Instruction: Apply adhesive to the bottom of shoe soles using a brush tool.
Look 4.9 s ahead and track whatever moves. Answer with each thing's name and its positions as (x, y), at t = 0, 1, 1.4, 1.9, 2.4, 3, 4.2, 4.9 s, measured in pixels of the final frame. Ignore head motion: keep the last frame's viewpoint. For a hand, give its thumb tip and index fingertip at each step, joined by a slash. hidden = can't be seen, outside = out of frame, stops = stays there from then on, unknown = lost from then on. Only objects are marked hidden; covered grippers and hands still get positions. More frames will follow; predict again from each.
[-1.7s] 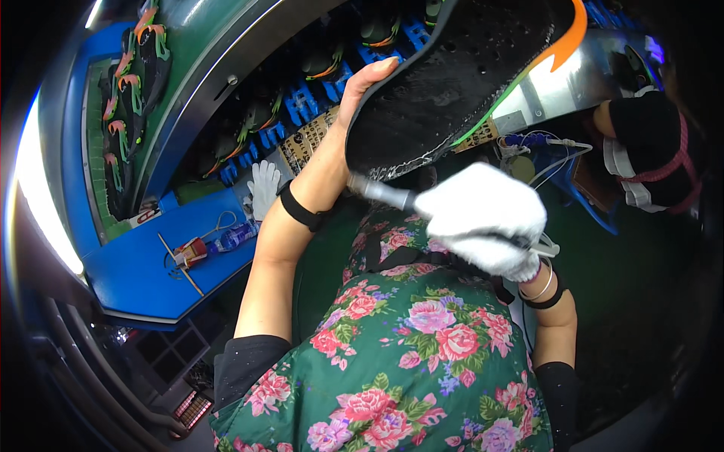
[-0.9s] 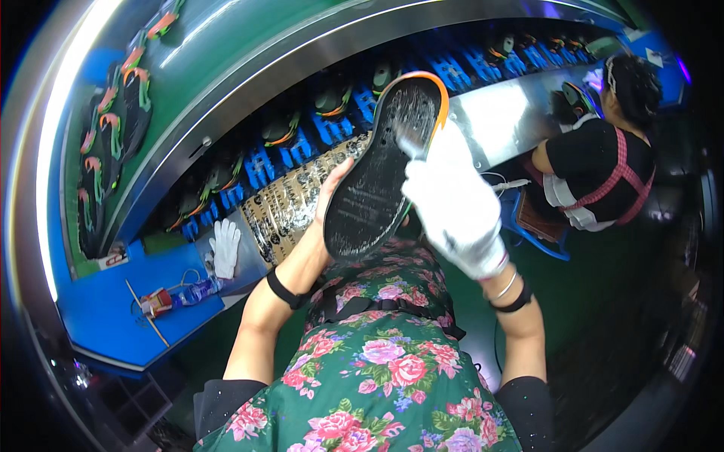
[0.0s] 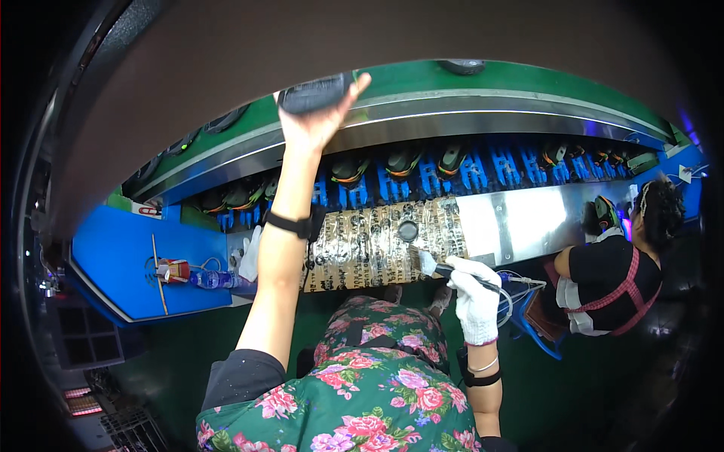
glue brush with tube: (441, 270) (471, 268) (458, 251) (426, 248) (466, 190) (429, 213) (469, 206) (460, 230)
black shoe sole with orange-green trim: (316, 94) (309, 72) stops
black shoe sole with orange-green trim: hidden (380, 107) (371, 264) (412, 282) (431, 254) (410, 233) (421, 240) (427, 238)
left hand: (276, 78)/(342, 58) (340, 118)/(321, 97) (349, 186)/(367, 193) (371, 245)/(436, 272) (388, 224)/(444, 231) (371, 210)/(418, 210) (378, 215)/(429, 204) (396, 213)/(439, 220)
right hand: (459, 277)/(460, 263) (482, 275)/(484, 264) (467, 266)/(473, 251) (441, 264)/(444, 251) (457, 242)/(456, 216) (441, 260)/(440, 234) (453, 260)/(455, 240) (461, 272)/(463, 258)

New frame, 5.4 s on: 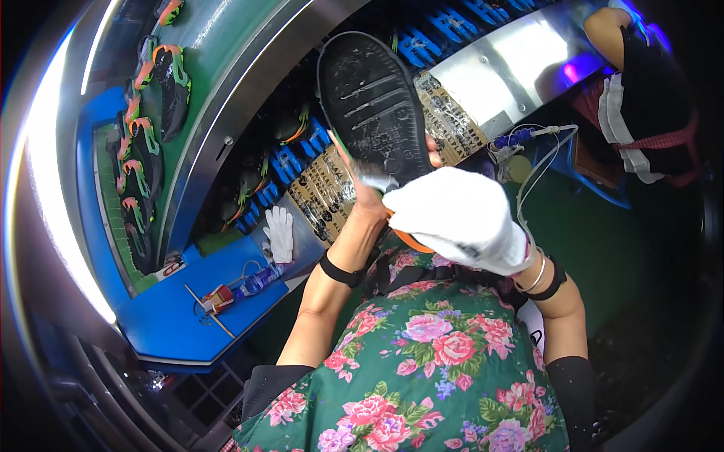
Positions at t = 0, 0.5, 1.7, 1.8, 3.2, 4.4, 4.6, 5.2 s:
glue brush with tube: (387, 186) (404, 171) (407, 195) (409, 197) (429, 224) (397, 243) (423, 167) (425, 164)
black shoe sole with orange-green trim: (382, 136) (366, 124) (344, 107) (344, 107) (367, 102) (410, 140) (400, 152) (405, 140)
left hand: (329, 138)/(422, 128) (302, 127)/(397, 104) (270, 125)/(367, 84) (270, 125)/(367, 83) (279, 105)/(385, 64) (359, 92)/(423, 108) (365, 129)/(406, 129) (354, 152)/(399, 136)
right hand: (419, 222)/(397, 206) (438, 213)/(426, 203) (442, 221)/(435, 206) (443, 222)/(437, 206) (448, 234)/(449, 227) (426, 245)/(420, 240) (442, 190)/(438, 175) (448, 196)/(444, 187)

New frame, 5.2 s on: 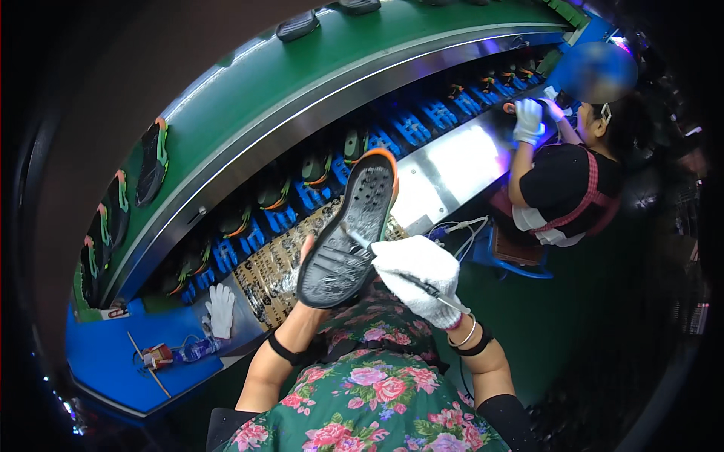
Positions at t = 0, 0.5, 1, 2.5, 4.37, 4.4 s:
glue brush with tube: (368, 245) (365, 185) (346, 210) (343, 284) (342, 294) (344, 293)
black shoe sole with orange-green trim: (351, 232) (358, 232) (352, 234) (315, 195) (370, 206) (369, 202)
left hand: (308, 238)/(346, 228) (322, 239)/(373, 225) (318, 245)/(368, 233) (277, 208)/(344, 177) (330, 191)/(358, 194) (329, 190)/(357, 192)
right hand: (384, 270)/(381, 262) (384, 245)/(366, 219) (363, 261)/(347, 245) (368, 295)/(361, 288) (371, 298)/(366, 292) (371, 300)/(366, 293)

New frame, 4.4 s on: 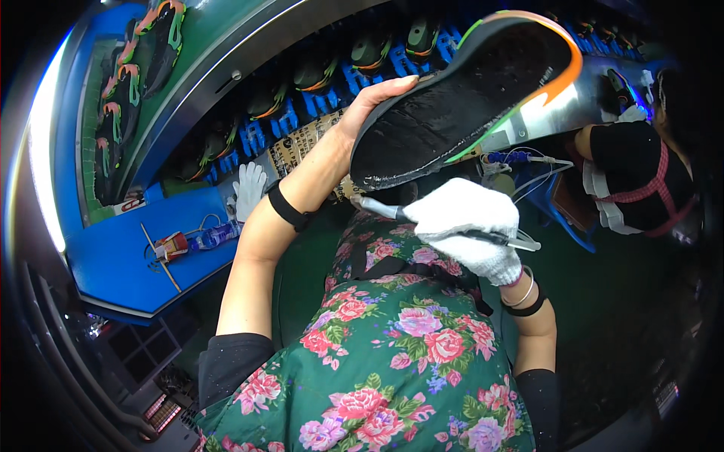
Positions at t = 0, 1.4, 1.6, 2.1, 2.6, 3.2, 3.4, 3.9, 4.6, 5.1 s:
glue brush with tube: (398, 212) (451, 169) (425, 159) (463, 165) (471, 161) (418, 165) (428, 161) (418, 137) (386, 143) (395, 138)
black shoe sole with orange-green trim: (462, 104) (234, 33) (215, 25) hidden hidden (192, 16) stops
black shoe sole with orange-green trim: hidden hidden hidden hidden outside (356, 180) (399, 191) (403, 177) (407, 168) (389, 156)
left hand: (402, 76)/(439, 87) (170, 64)/outside (172, 44)/outside outside (237, 11)/(237, 2) (326, 87)/(347, 90) (353, 122)/(402, 133) (335, 144)/(414, 150) (331, 146)/(418, 140) (331, 132)/(400, 116)
right hand: (428, 228)/(427, 220) (474, 180)/(472, 163) (449, 169)/(444, 150) (477, 173)/(478, 159) (483, 168)/(483, 153) (439, 188)/(441, 171) (445, 180)/(447, 166) (438, 177)/(436, 161) (411, 214)/(395, 185) (414, 211)/(406, 187)

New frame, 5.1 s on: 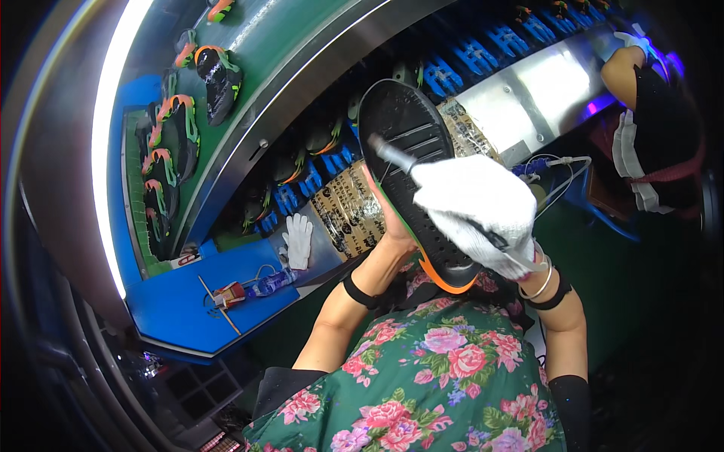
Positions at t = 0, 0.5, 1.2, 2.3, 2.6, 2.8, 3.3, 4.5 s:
glue brush with tube: (405, 162) (397, 207) (405, 221) (419, 224) (426, 222) (426, 223) (430, 222) (424, 238)
black shoe sole with orange-green trim: (416, 183) (405, 176) (385, 159) (377, 140) (373, 134) (373, 130) (390, 127) (427, 137)
left hand: (359, 172)/(418, 144) (350, 165)/(426, 155) (317, 153)/(413, 132) (288, 140)/(394, 100) (284, 138)/(394, 95) (282, 135)/(397, 93) (298, 127)/(412, 88) (343, 100)/(438, 102)
right hand: (437, 223)/(422, 202) (427, 245)/(411, 234) (441, 249)/(428, 237) (451, 246)/(445, 235) (454, 246)/(447, 235) (453, 255)/(446, 244) (455, 253)/(453, 244) (449, 265)/(437, 259)

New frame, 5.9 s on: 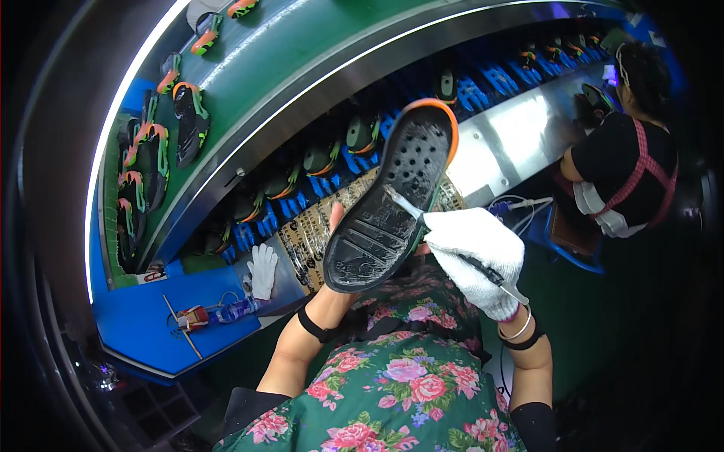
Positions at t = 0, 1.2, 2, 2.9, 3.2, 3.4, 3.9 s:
glue brush with tube: (417, 215) (408, 186) (366, 255) (374, 259) (381, 244) (363, 291) (379, 249)
black shoe sole with orange-green trim: (391, 198) (391, 192) (354, 169) (373, 165) (393, 172) (412, 179) (425, 179)
left hand: (331, 200)/(394, 193) (351, 201)/(415, 191) (321, 167)/(396, 144) (312, 164)/(400, 144) (336, 161)/(410, 158) (335, 163)/(392, 159) (352, 170)/(389, 173)
right hand: (440, 248)/(437, 238) (423, 247)/(410, 221) (400, 284)/(387, 274) (397, 292)/(385, 283) (406, 282)/(390, 275) (396, 317)/(380, 311) (402, 295)/(391, 289)

